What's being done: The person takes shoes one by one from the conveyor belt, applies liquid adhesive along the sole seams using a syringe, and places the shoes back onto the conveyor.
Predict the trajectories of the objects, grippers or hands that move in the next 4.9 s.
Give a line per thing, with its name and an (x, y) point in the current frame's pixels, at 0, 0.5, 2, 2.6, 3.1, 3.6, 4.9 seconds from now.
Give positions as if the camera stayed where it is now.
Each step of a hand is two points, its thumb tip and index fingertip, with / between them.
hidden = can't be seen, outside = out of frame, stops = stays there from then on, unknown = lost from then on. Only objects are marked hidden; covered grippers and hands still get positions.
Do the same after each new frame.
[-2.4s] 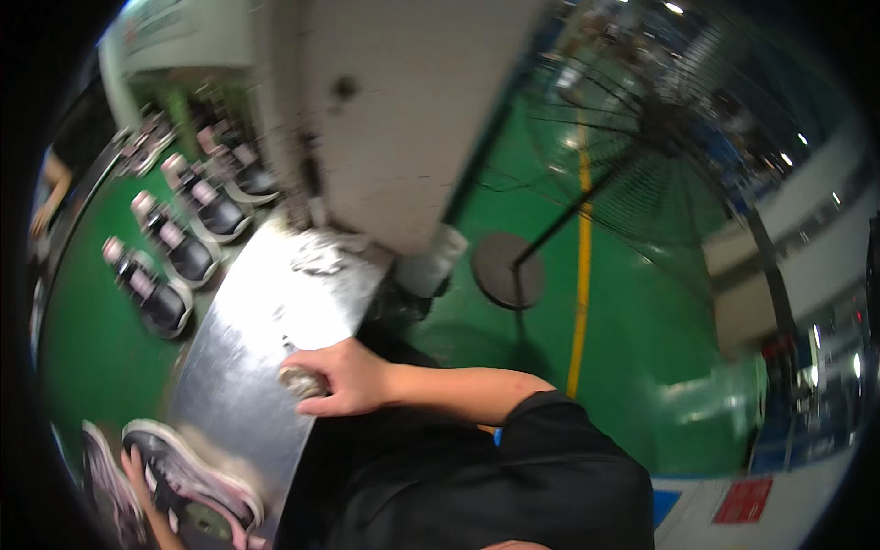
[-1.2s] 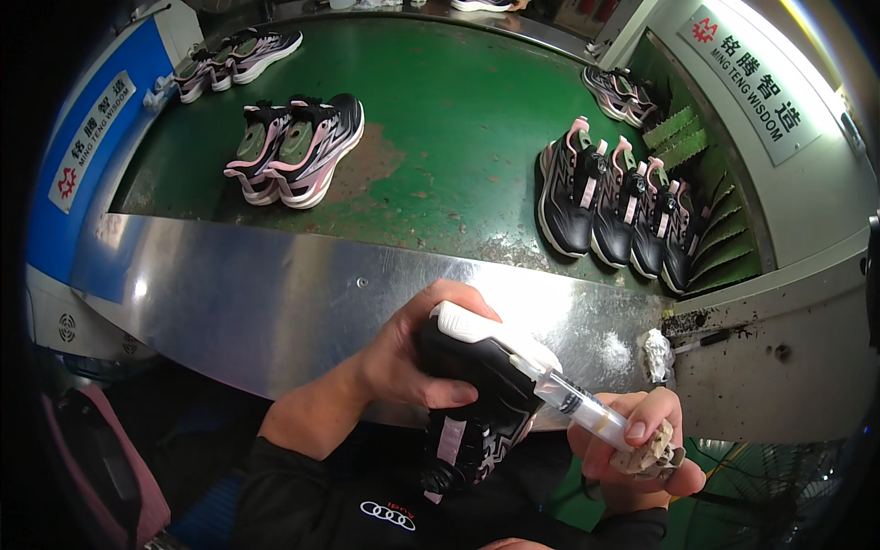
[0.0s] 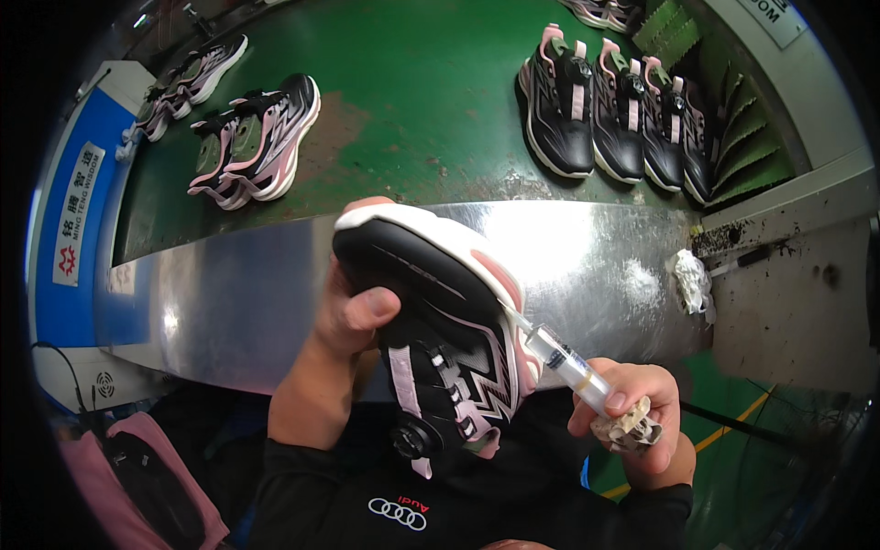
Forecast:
glue syringe with rag-wrapped plunger: (575, 371) (563, 384) (557, 418) (533, 396) (521, 405) (527, 444) (616, 477)
black and pink sneaker: (440, 330) (424, 322) (396, 313) (356, 328) (393, 368) (415, 370) (497, 354)
left hand: (388, 304)/(395, 199) (370, 265)/(408, 199) (344, 203)/(385, 189) (262, 304)/(282, 285) (326, 435)/(328, 380) (405, 475)/(415, 412) (553, 411)/(568, 391)
right hand: (657, 486)/(599, 407) (625, 477)/(582, 413) (591, 492)/(571, 446) (547, 474)/(544, 428) (531, 484)/(531, 437) (549, 524)/(538, 476) (584, 541)/(601, 515)

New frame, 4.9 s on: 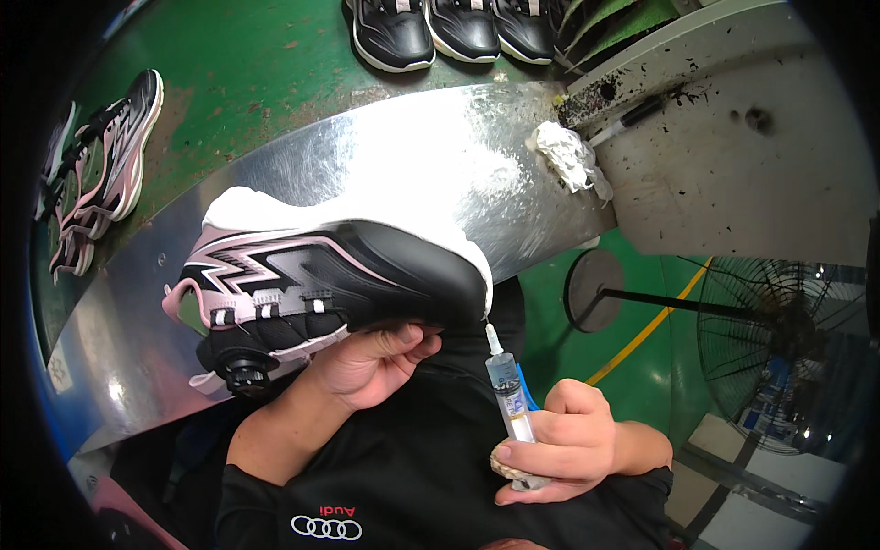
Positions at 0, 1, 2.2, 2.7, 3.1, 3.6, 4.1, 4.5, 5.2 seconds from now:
glue syringe with rag-wrapped plunger: (512, 401) (543, 325) (436, 212) (430, 216) (454, 227) (494, 248) (397, 298) (235, 379) (195, 361)
black and pink sneaker: (327, 286) (304, 295) (330, 27) stops
black and pink sneaker: (118, 154) (118, 154) (124, 148) (150, 216) (212, 281) (235, 271) (247, 306) (272, 331) (268, 336)
left hand: (403, 336)/(411, 308) (362, 396)/(404, 348) (113, 206)/(102, 195) (123, 270)/(104, 236) (143, 360)/(130, 292) (171, 187)/(176, 173) (153, 309)/(146, 196) (198, 369)/(152, 239) (189, 379)/(143, 244)
right hand: (500, 485)/(502, 454) (490, 407)/(515, 367) (418, 284)/(426, 240) (416, 288)/(422, 245) (432, 306)/(443, 258) (479, 320)/(492, 263) (612, 465)/(464, 337) outside/(288, 495) outside/(231, 445)

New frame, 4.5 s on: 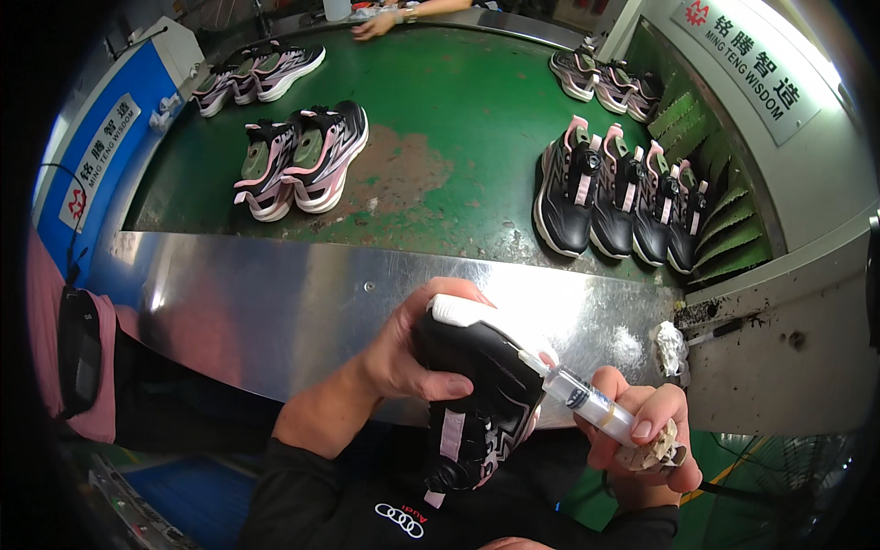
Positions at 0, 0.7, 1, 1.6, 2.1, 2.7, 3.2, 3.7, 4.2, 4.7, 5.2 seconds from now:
glue syringe with rag-wrapped plunger: (594, 407) (576, 394) (584, 399) (563, 407) (550, 434) (543, 457) (537, 449) (522, 434) (515, 441) (514, 467) (566, 522)
black and pink sneaker: (481, 392) (481, 393) (472, 382) (462, 355) (465, 352) (454, 351) (427, 359) (370, 368) (389, 399) (418, 393) (466, 407)
left hand: (464, 394)/(476, 299) (465, 398)/(475, 299) (454, 380)/(468, 285) (435, 316)/(468, 259) (414, 271)/(457, 248) (387, 248)/(427, 244) (370, 247)/(400, 245) (281, 321)/(299, 308) (316, 455)/(332, 411) (387, 497)/(405, 441) (475, 489)/(501, 461)
right hand: (701, 493)/(636, 438) (697, 482)/(615, 424) (674, 484)/(611, 423) (623, 481)/(578, 431) (599, 504)/(565, 460) (583, 524)/(558, 483) (563, 514)/(551, 475) (534, 500)/(533, 460) (525, 515)/(522, 471) (531, 543)/(525, 496) outside/(573, 549)

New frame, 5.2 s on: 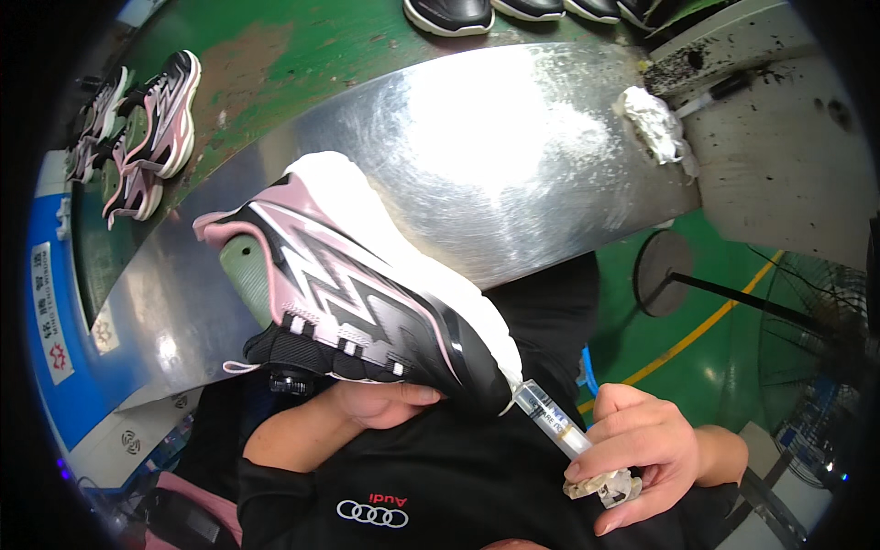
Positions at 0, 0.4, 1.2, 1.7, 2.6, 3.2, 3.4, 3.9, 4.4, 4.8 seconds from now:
glue syringe with rag-wrapped plunger: (557, 425) (606, 417) (584, 387) (580, 379) (544, 179) (556, 178) (548, 180) (561, 180) (607, 206) (612, 222)
black and pink sneaker: (364, 289) (395, 282) (404, 242) (325, 254) outside stops
black and pink sneaker: (162, 117) (162, 117) (162, 117) (162, 117) (162, 117) (181, 102) (179, 104) (282, 202) (339, 185) (289, 256)
left hand: (430, 392)/(457, 339) (470, 355)/(498, 317) (490, 304)/(525, 264) (518, 324)/(549, 291) (385, 15)/(392, 23) (189, 140)/(158, 129) (194, 111)/(154, 101) (309, 321)/(227, 251) (249, 128)/(253, 131) (218, 211)/(227, 107)
right hand: (587, 534)/(570, 476) (602, 527)/(606, 480) (551, 433)/(558, 427) (556, 451)/(579, 449) (516, 247)/(527, 199) (521, 252)/(535, 199) (515, 255)/(530, 204) (534, 254)/(553, 199) (608, 258)/(611, 198) (679, 388)/(634, 233)

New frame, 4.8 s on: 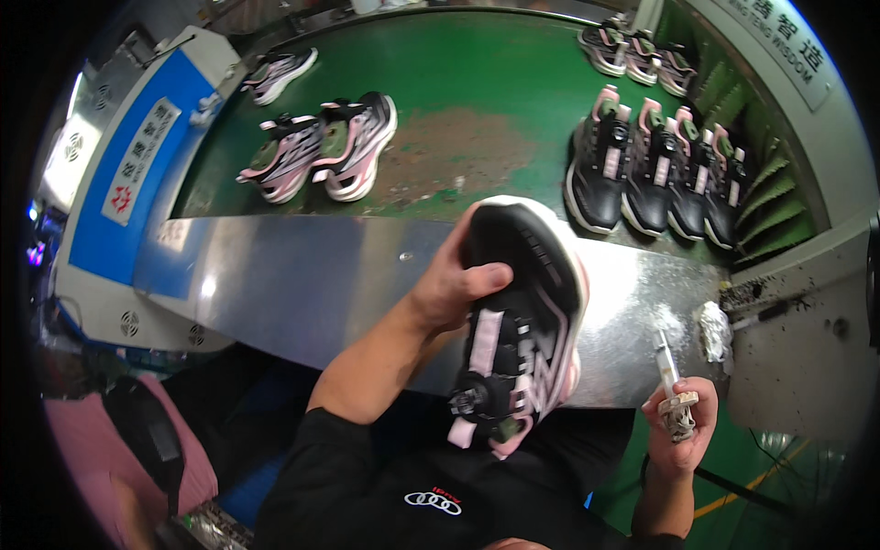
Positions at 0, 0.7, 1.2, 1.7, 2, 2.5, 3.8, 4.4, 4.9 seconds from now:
glue syringe with rag-wrapped plunger: (668, 374) (611, 372) (604, 368) (604, 372) (599, 371) (580, 391) (569, 442) (558, 414) (545, 413)
black and pink sneaker: (523, 323) (470, 331) (471, 321) (489, 285) (538, 251) (576, 259) (531, 322) (426, 336) (424, 355)
left hand: (514, 278)/(521, 214) (494, 364)/(520, 278) (492, 360)/(516, 272) (470, 328)/(493, 241) (463, 302)/(483, 222) (454, 256)/(489, 218) (427, 209)/(464, 213) (332, 255)/(353, 258) (311, 358)/(341, 341)
right hand: (679, 461)/(675, 385) (730, 482)/(648, 405) (705, 488)/(636, 406) (675, 481)/(630, 407) (654, 480)/(617, 406) (620, 483)/(595, 422) (583, 517)/(577, 470) (557, 490)/(566, 445) (540, 486)/(550, 442)

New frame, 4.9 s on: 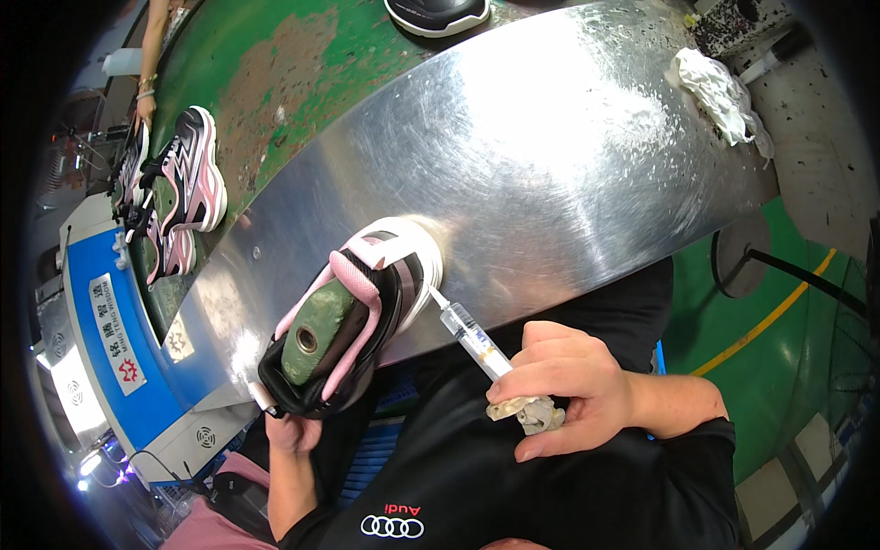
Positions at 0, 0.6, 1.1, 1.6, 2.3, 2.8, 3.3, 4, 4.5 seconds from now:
glue syringe with rag-wrapped plunger: (478, 345) (476, 404) (573, 478) (641, 464) (620, 435) (619, 426) (684, 428) (579, 159) (593, 164)
black and pink sneaker: (352, 316) (363, 308) (386, 317) (421, 311) (410, 274) (404, 266) (425, 261) (282, 78) outside
left hand: (266, 389)/(287, 349) (380, 439)/(395, 360) (449, 425)/(484, 359) (516, 378)/(543, 330) (513, 348)/(563, 288) (522, 339)/(568, 288) (529, 358)/(570, 314) (280, 158)/(299, 129) (241, 158)/(250, 154)
right hand: (514, 450)/(494, 395) (520, 512)/(492, 454) outside/(571, 536) outside/(620, 530) (581, 484)/(583, 485) (584, 466)/(584, 471) (601, 478)/(631, 471) (556, 248)/(557, 195) (561, 253)/(566, 200)

